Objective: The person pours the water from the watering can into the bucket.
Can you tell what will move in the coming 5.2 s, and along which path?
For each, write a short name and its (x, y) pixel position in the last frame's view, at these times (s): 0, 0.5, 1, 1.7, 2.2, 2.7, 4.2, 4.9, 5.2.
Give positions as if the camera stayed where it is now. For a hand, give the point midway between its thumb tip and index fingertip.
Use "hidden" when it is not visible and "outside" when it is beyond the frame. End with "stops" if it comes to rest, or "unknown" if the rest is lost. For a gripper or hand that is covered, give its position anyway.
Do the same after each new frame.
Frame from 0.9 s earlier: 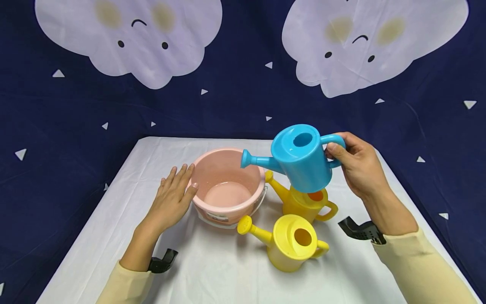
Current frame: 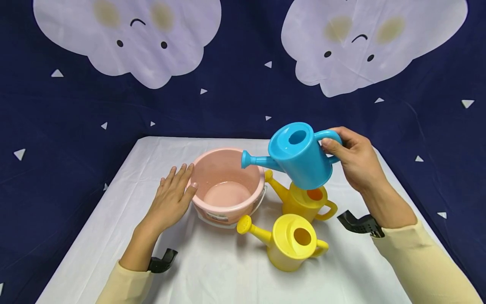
right hand: (322, 139) (319, 137) (316, 134) (314, 132) (313, 131) (312, 130) (309, 129) stops

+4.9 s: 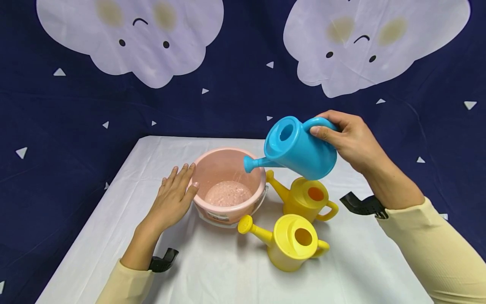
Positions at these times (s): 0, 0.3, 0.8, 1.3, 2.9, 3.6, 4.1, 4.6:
blue watering can: (301, 149) (302, 149) (300, 147) (300, 147) (296, 146) (294, 145) (293, 146) (289, 146)
right hand: (310, 127) (310, 126) (309, 125) (307, 125) (301, 124) (297, 123) (295, 123) (290, 124)

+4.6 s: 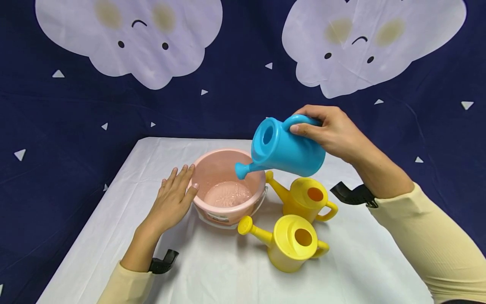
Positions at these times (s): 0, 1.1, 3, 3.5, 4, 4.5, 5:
blue watering can: (289, 147) (283, 147) (278, 145) stops
right hand: (289, 125) (282, 126) (270, 124) (267, 125) stops

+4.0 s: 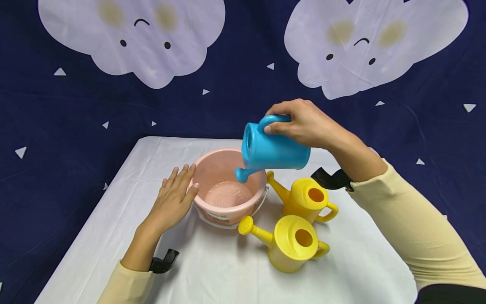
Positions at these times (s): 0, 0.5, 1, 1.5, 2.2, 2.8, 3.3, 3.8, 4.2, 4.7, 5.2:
blue watering can: (276, 147) (278, 147) (278, 145) (281, 143) (284, 139) (287, 135) (293, 131) (295, 130) (298, 131) (305, 131) (310, 130)
right hand: (265, 126) (266, 126) (268, 125) (276, 122) (285, 116) (292, 112) (302, 108) (307, 108) (313, 108) (326, 110) (334, 109)

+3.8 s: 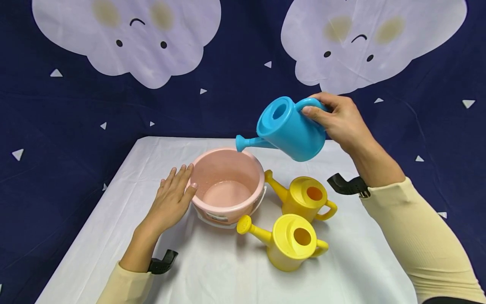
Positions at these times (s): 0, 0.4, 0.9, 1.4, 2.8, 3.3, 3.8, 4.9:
blue watering can: (292, 129) (295, 129) (301, 130) (306, 129) (310, 134) (311, 136) (310, 140) (307, 152)
right hand: (303, 106) (310, 106) (323, 108) (330, 107) (339, 122) (338, 128) (335, 134) (330, 151)

